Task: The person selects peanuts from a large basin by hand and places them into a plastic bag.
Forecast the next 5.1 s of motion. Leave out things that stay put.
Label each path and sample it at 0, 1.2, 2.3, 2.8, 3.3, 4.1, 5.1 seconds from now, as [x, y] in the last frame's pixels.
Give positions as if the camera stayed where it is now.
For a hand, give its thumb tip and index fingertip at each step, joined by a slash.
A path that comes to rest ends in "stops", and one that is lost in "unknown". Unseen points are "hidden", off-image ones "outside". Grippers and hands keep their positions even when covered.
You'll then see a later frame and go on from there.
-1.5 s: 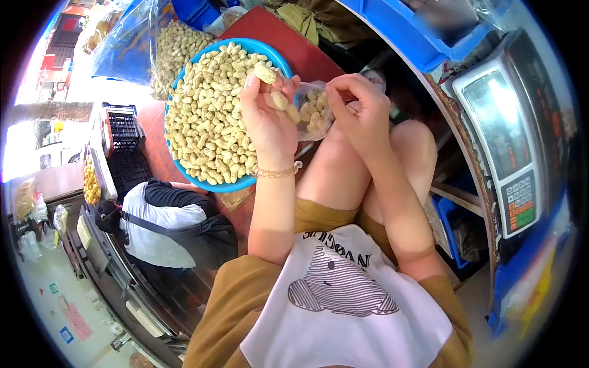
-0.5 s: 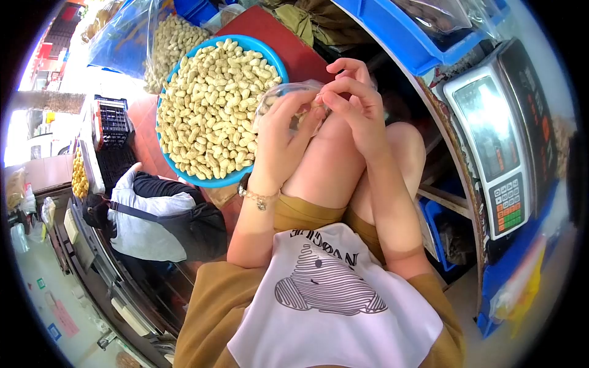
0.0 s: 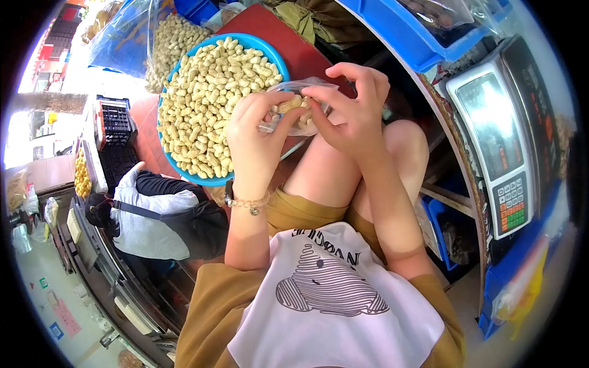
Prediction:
clear plastic bag of peanuts: [296, 110] [310, 116] [281, 105] [282, 114] stops
single peanut in shell: [294, 104] [308, 103] hidden hidden hidden hidden hidden
left hand: [296, 111]/[287, 95] [306, 107]/[307, 93] [309, 118]/[307, 109] [204, 117]/[205, 110] [199, 110]/[199, 104] [194, 116]/[196, 115] [174, 115]/[178, 108]
right hand: [318, 102]/[314, 92] [324, 98]/[324, 88] [324, 90]/[322, 80] [306, 100]/[307, 94] [309, 99]/[310, 93] [308, 101]/[309, 95] [305, 102]/[307, 99]

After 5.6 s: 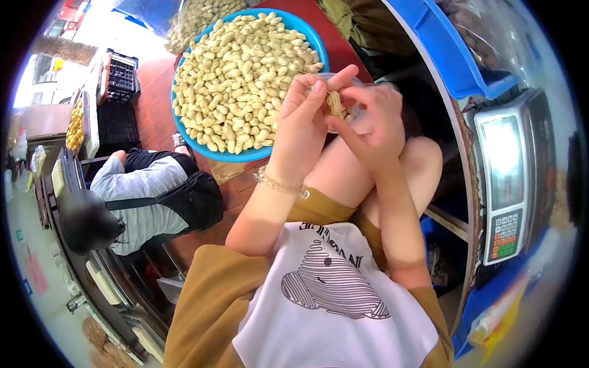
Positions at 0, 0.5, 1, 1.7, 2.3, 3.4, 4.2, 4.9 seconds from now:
clear plastic bag of peanuts: [342, 103] [343, 110] [341, 107] [336, 98] [331, 103] stops
peanut with stem: [335, 104] [353, 97] [352, 98] [343, 105] [354, 103] hidden hidden hidden
left hand: [316, 79]/[323, 79] [336, 93]/[335, 86] [316, 95]/[323, 91] [325, 105]/[326, 98] [289, 95]/[292, 94] [248, 99]/[245, 110] [208, 62]/[208, 62] [213, 62]/[212, 60]
right hand: [329, 117]/[343, 94] [355, 103]/[357, 95] [348, 105]/[356, 91] [343, 112]/[347, 105] [351, 115]/[355, 97] [354, 93]/[354, 86] stops

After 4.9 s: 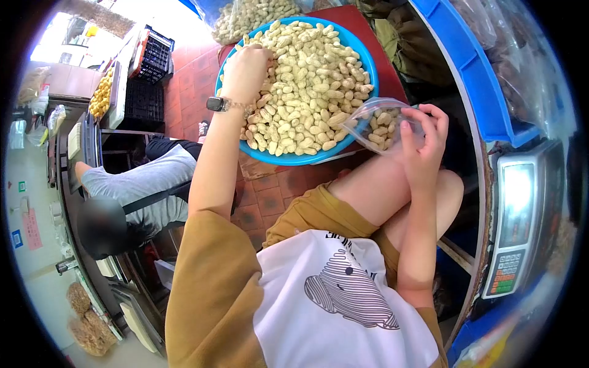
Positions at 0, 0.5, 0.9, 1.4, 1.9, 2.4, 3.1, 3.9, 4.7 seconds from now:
clear plastic bag of peanuts: [377, 125] [379, 126] [381, 125] [388, 120] [387, 119] [391, 122] [390, 134] [389, 127] [374, 127]
peanut with stem: hidden hidden [362, 118] [381, 137] [376, 139] [381, 139] [401, 129] hidden hidden
left hand: [268, 61]/[267, 59] [266, 50]/[268, 52] [337, 105]/[345, 107] [364, 136]/[367, 131] [360, 138]/[360, 135] [369, 134]/[370, 139] [367, 110]/[369, 112] [369, 51]/[370, 46] [276, 93]/[262, 78]
right hand: [404, 124]/[406, 114] [403, 125]/[406, 114] [379, 136]/[393, 115] [375, 142]/[380, 129] [371, 146]/[376, 132] [381, 143]/[382, 130] [396, 134]/[402, 125] [406, 128]/[409, 120] [396, 124]/[398, 112]

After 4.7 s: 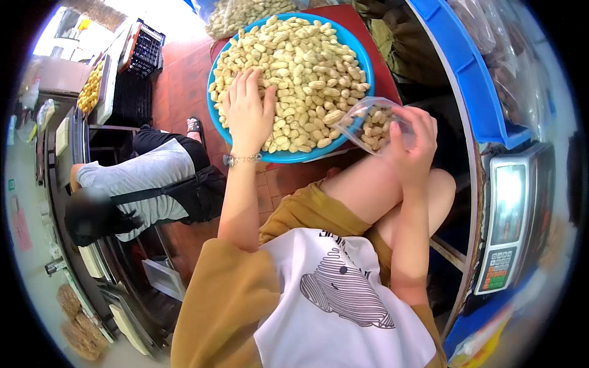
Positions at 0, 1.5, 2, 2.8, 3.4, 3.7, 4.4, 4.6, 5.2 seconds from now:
clear plastic bag of peanuts: [372, 126] [372, 126] [374, 126] [376, 125] [374, 125] [372, 124] [385, 137] [392, 131] [387, 96]
handful of peanuts: hidden hidden hidden [307, 57] [272, 39] [265, 52] [370, 115] [387, 113] hidden
left hand: [272, 89]/[258, 72] [320, 58]/[318, 38] [311, 67]/[317, 49] [315, 68]/[315, 54] [278, 28]/[279, 29] [248, 40]/[258, 42] [368, 89]/[377, 108] [393, 117]/[395, 126] [400, 128]/[405, 112]
right hand: [394, 123]/[396, 111] [393, 124]/[395, 115] [393, 125]/[396, 116] [397, 126]/[397, 118] [394, 125]/[396, 119] [392, 124]/[393, 117] [411, 121]/[402, 110] [418, 121]/[405, 106] [412, 119]/[406, 101]

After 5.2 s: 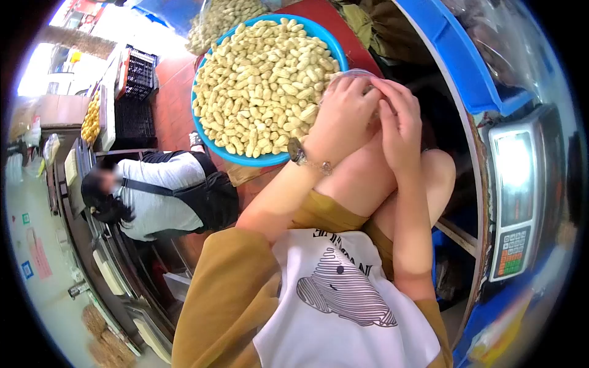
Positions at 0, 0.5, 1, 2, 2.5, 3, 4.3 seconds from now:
clear plastic bag of peanuts: [354, 81] [357, 111] [357, 111] [355, 112] [356, 112] [355, 112] [365, 101]
large handful of peanuts: hidden hidden hidden [257, 76] [233, 74] [232, 79] [344, 137]
left hand: [376, 112]/[379, 94] [263, 98]/[257, 64] [274, 102]/[279, 65] [274, 77]/[275, 66] [218, 54]/[226, 56] [220, 62]/[226, 61] [350, 103]/[364, 119]
right hand: [385, 101]/[376, 82] [388, 105]/[380, 95] [385, 105]/[379, 97] [381, 108]/[375, 100] [381, 108]/[376, 99] [381, 107]/[375, 99] [388, 108]/[380, 85]

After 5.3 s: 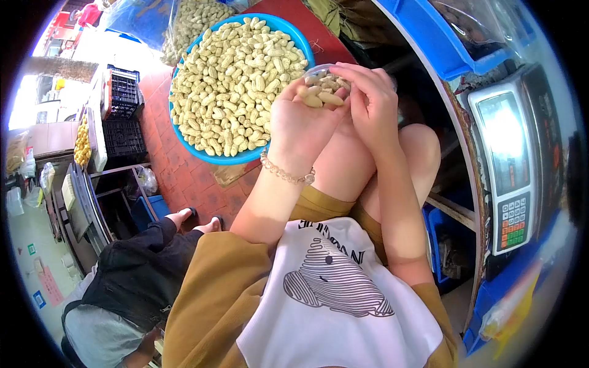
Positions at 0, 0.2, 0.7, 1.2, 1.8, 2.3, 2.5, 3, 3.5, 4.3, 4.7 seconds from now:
clear plastic bag of peanuts: [325, 81] [327, 81] [328, 97] [344, 97] [332, 87] stops
left hand: [303, 81]/[322, 69] [305, 78]/[328, 67] [292, 104]/[279, 92] [296, 96]/[293, 97] [286, 103]/[279, 92] [230, 153]/[200, 136] [250, 141]/[195, 109] [242, 93]/[218, 70] [285, 58]/[282, 37] [255, 73]/[246, 58] [251, 79]/[252, 65]
right hand: [356, 86]/[338, 70] [359, 84]/[344, 70] [363, 80]/[370, 74] [395, 70]/[400, 74] [377, 67]/[377, 59] [374, 66]/[378, 55] [375, 67]/[378, 56] [370, 69]/[375, 54] [375, 69]/[380, 55] stops

